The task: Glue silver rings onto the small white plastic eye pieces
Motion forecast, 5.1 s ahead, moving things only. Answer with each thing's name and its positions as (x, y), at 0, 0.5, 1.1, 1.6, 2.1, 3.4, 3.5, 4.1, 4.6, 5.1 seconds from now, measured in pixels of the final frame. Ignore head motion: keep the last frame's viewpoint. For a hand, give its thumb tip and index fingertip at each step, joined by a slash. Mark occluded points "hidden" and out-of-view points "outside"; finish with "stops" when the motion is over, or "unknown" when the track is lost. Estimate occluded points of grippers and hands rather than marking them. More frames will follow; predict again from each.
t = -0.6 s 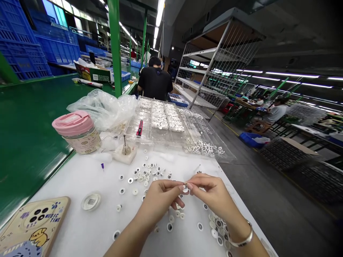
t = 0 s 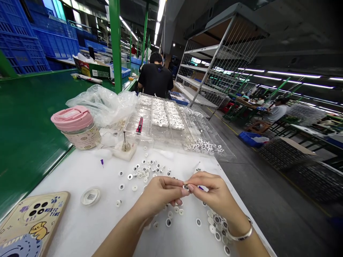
translucent glue squeeze bottle: (191, 171) (191, 171) (191, 171) (191, 171) (191, 171) (223, 179) (223, 179) (223, 181) (222, 180) (224, 182)
white plastic eye piece: (186, 188) (187, 188) (183, 182) (180, 181) (177, 176) (186, 191) (187, 191) (188, 193) (189, 196) (191, 200)
small silver ring: (186, 186) (187, 185) (183, 180) (180, 178) (177, 179) hidden hidden hidden hidden hidden
left hand: (188, 193)/(188, 188) (187, 184)/(191, 191) (181, 178)/(184, 187) (181, 177)/(181, 185) (178, 171)/(180, 184) (189, 185)/(191, 203) (189, 185)/(191, 203) (191, 188)/(190, 205) (192, 191)/(191, 209) (193, 194)/(193, 213)
right hand: (190, 188)/(183, 184) (191, 189)/(182, 183) (186, 182)/(179, 181) (181, 178)/(175, 178) (197, 179)/(196, 164) (219, 176)/(207, 179) (218, 175)/(207, 179) (217, 177)/(207, 183) (218, 175)/(223, 191) (219, 178)/(226, 195)

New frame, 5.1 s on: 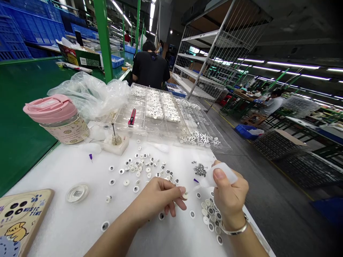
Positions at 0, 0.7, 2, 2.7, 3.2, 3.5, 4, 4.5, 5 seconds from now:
translucent glue squeeze bottle: (219, 175) (222, 174) (221, 168) (217, 167) (220, 169) (219, 172) stops
right hand: (213, 171)/(221, 188) (218, 169)/(220, 185) (220, 161)/(217, 178) (213, 162)/(205, 169) (214, 164)/(221, 182) (214, 166)/(222, 186) stops

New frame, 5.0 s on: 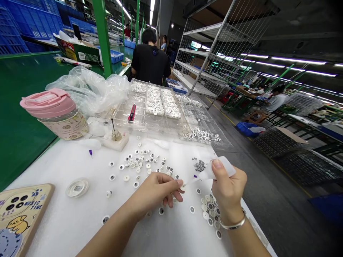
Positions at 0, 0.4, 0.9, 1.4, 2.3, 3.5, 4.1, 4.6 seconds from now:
translucent glue squeeze bottle: (218, 168) (219, 169) (227, 164) (199, 150) hidden hidden hidden hidden
thin metal pin tool: (113, 126) (113, 126) (113, 126) (113, 126) (113, 126) (181, 146) (181, 147) (183, 148)
white plastic eye piece: (182, 186) (183, 187) (182, 187) (172, 176) hidden (163, 156) stops
left hand: (184, 180)/(183, 197) (184, 180)/(182, 197) (183, 180)/(181, 197) (174, 167)/(174, 182) (154, 154)/(159, 162) (159, 152)/(165, 162) (161, 153)/(167, 164) (162, 153)/(167, 164)
right hand: (212, 163)/(223, 183) (213, 162)/(223, 182) (229, 158)/(222, 171) (193, 153)/(195, 141) (125, 132)/(126, 122) (189, 142)/(189, 141) (188, 144)/(188, 143) (192, 145)/(192, 142)

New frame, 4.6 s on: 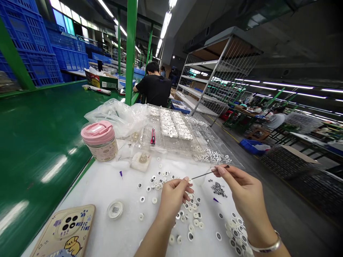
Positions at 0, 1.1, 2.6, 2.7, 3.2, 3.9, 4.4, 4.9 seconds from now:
thin metal pin tool: (209, 173) (146, 147) (144, 153) stops
white plastic eye piece: hidden hidden hidden hidden hidden (213, 209) (197, 194) (197, 190)
left hand: (188, 176)/(193, 187) (184, 179)/(189, 189) (182, 173)/(176, 171) (181, 172)/(173, 169) (180, 173)/(179, 171) (211, 204)/(214, 211) (200, 193)/(200, 202) (199, 187)/(198, 193)
right hand: (218, 171)/(217, 168) (146, 146)/(145, 146) (194, 188)/(191, 184) (192, 186)/(189, 184) (220, 205)/(214, 198) (216, 213)/(214, 214) (215, 182)/(211, 180) (215, 181)/(212, 180)

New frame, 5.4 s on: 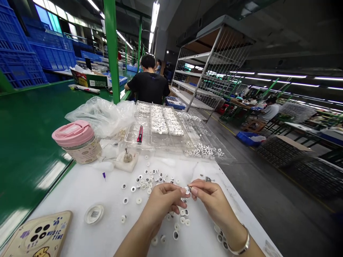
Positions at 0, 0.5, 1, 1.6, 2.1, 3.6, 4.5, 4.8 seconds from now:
translucent glue squeeze bottle: (188, 173) (188, 173) (188, 173) (188, 173) (188, 173) (188, 173) (188, 173) (199, 177)
small silver ring: (189, 186) (189, 189) (189, 189) (188, 190) (190, 191) (190, 188) (189, 197) (188, 196)
right hand: (192, 189)/(188, 187) (191, 191)/(189, 188) (191, 194)/(189, 190) (195, 198)/(189, 192) (196, 199)/(190, 190) (193, 195)/(186, 189) (192, 180)/(196, 166) (198, 175)/(194, 168)

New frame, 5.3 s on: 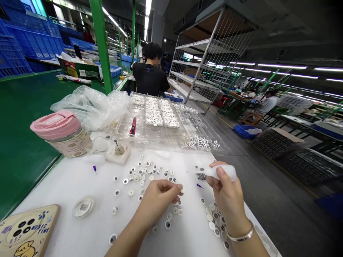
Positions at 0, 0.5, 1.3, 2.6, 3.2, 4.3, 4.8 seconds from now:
translucent glue squeeze bottle: (221, 173) (221, 182) (219, 188) stops
white plastic eye piece: (181, 189) (184, 194) (186, 198) stops
left hand: (182, 184)/(182, 195) (185, 189)/(185, 202) (186, 193)/(186, 207) (186, 193)/(185, 207) stops
right hand: (217, 168)/(211, 167) (221, 177)/(209, 181) (217, 182)/(206, 187) (215, 183)/(227, 203) stops

